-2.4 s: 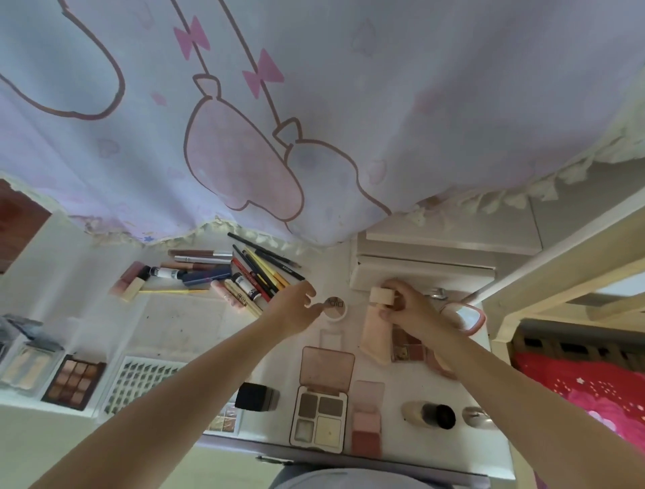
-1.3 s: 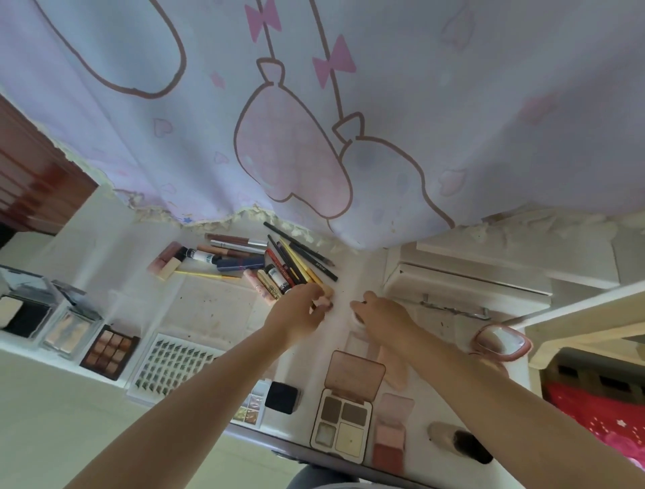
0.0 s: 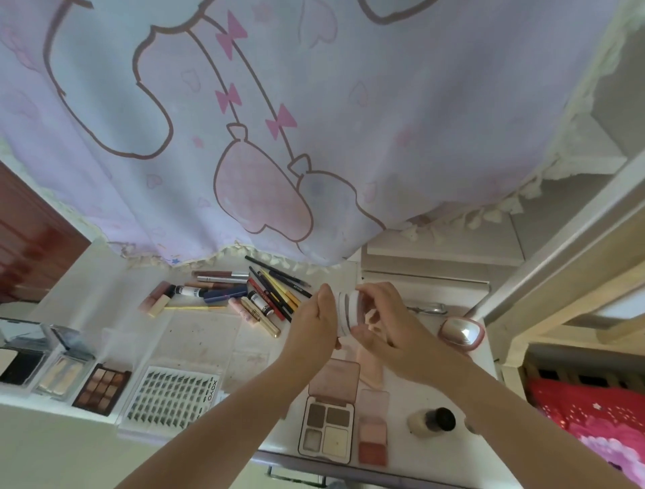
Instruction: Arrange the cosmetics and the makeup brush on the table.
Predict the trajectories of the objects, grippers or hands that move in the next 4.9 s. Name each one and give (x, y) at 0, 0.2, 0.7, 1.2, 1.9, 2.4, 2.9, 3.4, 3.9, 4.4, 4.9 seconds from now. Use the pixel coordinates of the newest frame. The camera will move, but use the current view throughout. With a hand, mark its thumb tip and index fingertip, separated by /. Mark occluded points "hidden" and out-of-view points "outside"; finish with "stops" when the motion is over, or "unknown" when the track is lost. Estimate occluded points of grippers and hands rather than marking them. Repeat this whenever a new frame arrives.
round three-shade concealer pot: (342, 314) (329, 310) (311, 309) (325, 313) (330, 302) stops
round clear lid with lettering: (354, 311) (373, 306) (361, 319) (349, 315) stops
small clear square compact: (337, 353) (337, 353) (337, 353) (337, 353) (335, 347) (342, 307) (331, 338) (331, 356) stops
left hand: (324, 279)/(338, 307) (313, 282)/(337, 303) (306, 295)/(318, 307) (316, 296)/(318, 310) (292, 309)/(295, 312) (323, 313)/(331, 297) (305, 337)/(311, 337) (275, 329)/(277, 330) (231, 324)/(229, 300) (72, 308)/(58, 275) outside
right hand: (351, 329)/(344, 287) (362, 323)/(361, 292) (358, 325)/(357, 307) (355, 328)/(360, 311) (341, 357)/(339, 340) (347, 316)/(344, 303) (341, 315)/(335, 323) (337, 329)/(338, 333) (269, 313)/(265, 297) (108, 294)/(119, 239) (108, 338)/(150, 321)

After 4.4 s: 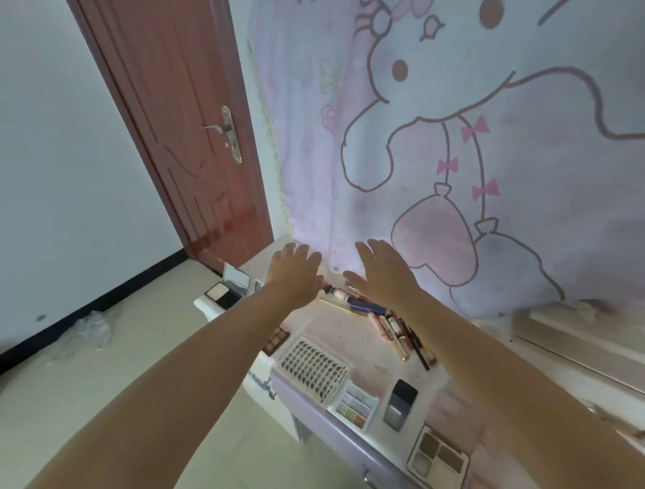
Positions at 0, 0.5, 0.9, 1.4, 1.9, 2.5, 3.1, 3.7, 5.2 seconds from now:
pink lip gloss with translucent cap: (316, 288) (316, 288) (316, 288) (317, 273) (318, 257) (303, 148) (301, 101) (295, 82) (284, 71)
left hand: (322, 269)/(315, 247) (259, 271)/(258, 256) (275, 272)/(277, 261) (284, 266)/(288, 259) (297, 257)/(311, 247) (301, 143)/(297, 150) (300, 101)/(304, 105) (299, 83)/(302, 92) (294, 76)/(292, 86)
right hand: (345, 268)/(356, 238) (310, 300)/(331, 301) (310, 285)/(316, 291) (310, 288)/(313, 284) (315, 263)/(315, 258) (322, 139)/(308, 146) (314, 88)/(302, 99) (309, 74)/(296, 75) (303, 78)/(296, 60)

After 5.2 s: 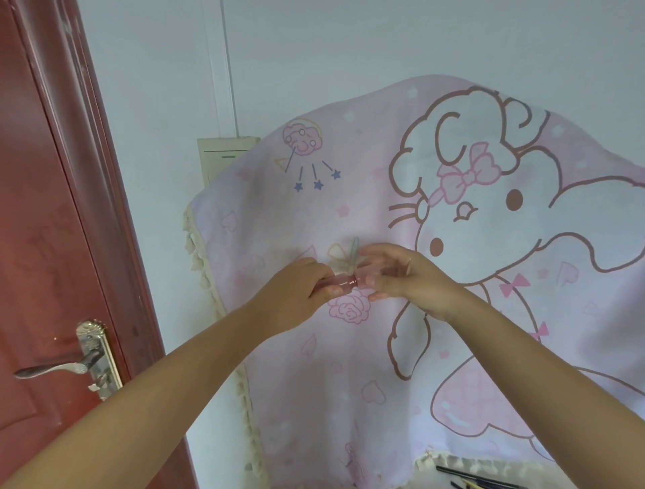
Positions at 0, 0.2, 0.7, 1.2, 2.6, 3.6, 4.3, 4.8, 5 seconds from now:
pink lip gloss with translucent cap: (350, 281) (349, 302) (332, 414) outside outside outside stops
beige concealer tube with black cap: outside outside outside outside outside (351, 366) (359, 377) (351, 374) (345, 375)
left hand: (341, 279)/(325, 288) (340, 302)/(321, 313) (323, 413)/(308, 418) outside (292, 488)/(289, 454) (345, 364)/(335, 360) (352, 381)/(336, 386) (347, 376)/(331, 369) (341, 375)/(326, 369)
right hand: (362, 280)/(354, 262) (358, 302)/(354, 296) (340, 416)/(329, 407) (327, 488)/(321, 466) (333, 479)/(340, 473) (369, 347)/(367, 382) (367, 364)/(359, 361) (363, 360)/(357, 374) (357, 372)/(348, 360)

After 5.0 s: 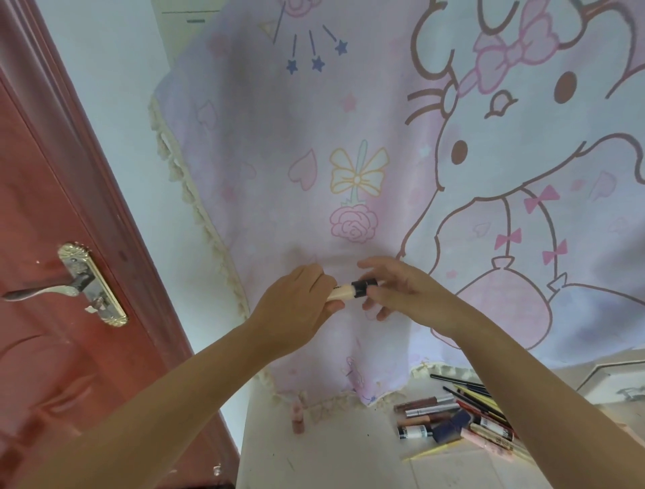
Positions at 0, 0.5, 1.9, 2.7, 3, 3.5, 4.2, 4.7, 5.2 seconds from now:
beige concealer tube with black cap: (350, 291) (340, 294) (297, 441) (299, 431) stops
pale pink tube with black ends: (414, 432) (414, 432) (414, 432) (407, 435) (394, 412) (384, 326) (374, 285) (367, 305) (350, 323)
left hand: (346, 291)/(329, 286) (335, 289)/(321, 289) (302, 445)/(300, 449) (272, 431)/(275, 407) (308, 400)/(320, 389) (360, 314)/(372, 337) (364, 297)/(364, 286) (361, 315)/(357, 307) (346, 330)/(342, 325)
right hand: (363, 289)/(354, 276) (350, 289)/(344, 290) (353, 488)/(341, 442) (416, 428)/(409, 424) (395, 419)/(400, 419) (399, 296)/(405, 321) (389, 291)/(389, 275) (380, 289)/(375, 299) (365, 315)/(362, 316)

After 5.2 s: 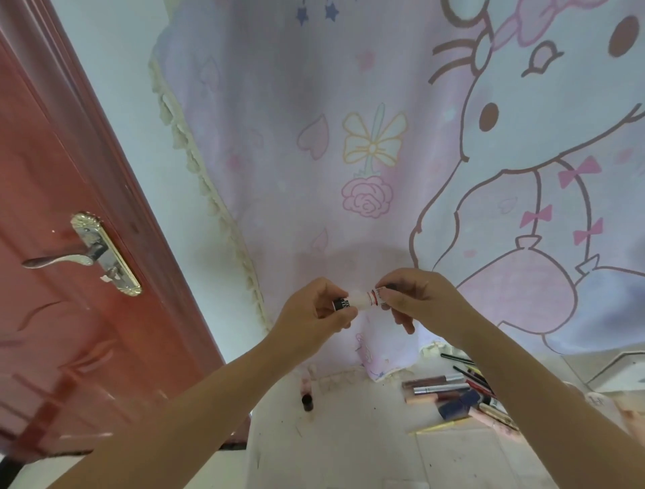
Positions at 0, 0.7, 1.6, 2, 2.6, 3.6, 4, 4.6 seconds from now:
pale pink tube with black ends: (359, 300) (313, 373) (287, 393) (288, 387) stops
navy blue lipstick: (459, 405) (459, 405) (459, 405) (441, 409) (451, 408) (397, 366) (378, 349) (366, 375)
left hand: (355, 308)/(350, 302) (323, 386)/(322, 378) (290, 397)/(288, 396) (278, 401)/(275, 376) (357, 394)/(363, 388) (377, 371)/(388, 367) (356, 354)/(368, 349) (356, 392)/(362, 383)
right hand: (375, 292)/(372, 293) (379, 381)/(379, 388) (360, 459)/(349, 406) (437, 402)/(434, 398) (459, 404)/(444, 390) (396, 375)/(405, 359) (396, 347)/(387, 341) (376, 374)/(371, 366)

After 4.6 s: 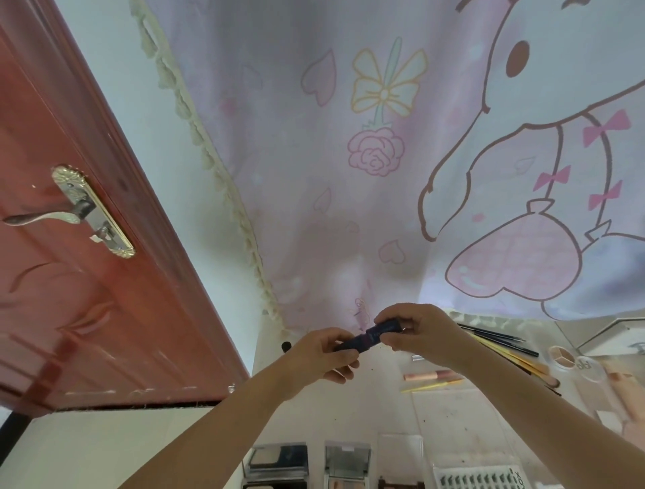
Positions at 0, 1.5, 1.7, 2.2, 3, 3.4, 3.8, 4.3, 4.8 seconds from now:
navy blue lipstick: (369, 337) (290, 367) (291, 368) (295, 364) stops
peach and brown lip tint tube: (431, 376) (431, 376) (431, 376) (411, 358) (417, 252) (415, 195) (416, 190) (409, 194) (396, 201)
left hand: (358, 353)/(364, 345) (293, 378)/(293, 378) (289, 382)/(292, 370) (292, 363)/(293, 345) (386, 248)/(373, 274) (392, 194)/(369, 206) (391, 203)/(363, 216) (385, 201)/(361, 210) (379, 209)/(355, 222)
right hand: (378, 336)/(374, 327) (358, 415)/(350, 381) (387, 375)/(383, 360) (423, 359)/(405, 346) (420, 224)/(413, 217) (428, 188)/(423, 176) (427, 193)/(432, 180) (429, 184)/(418, 192) (419, 197)/(410, 195)

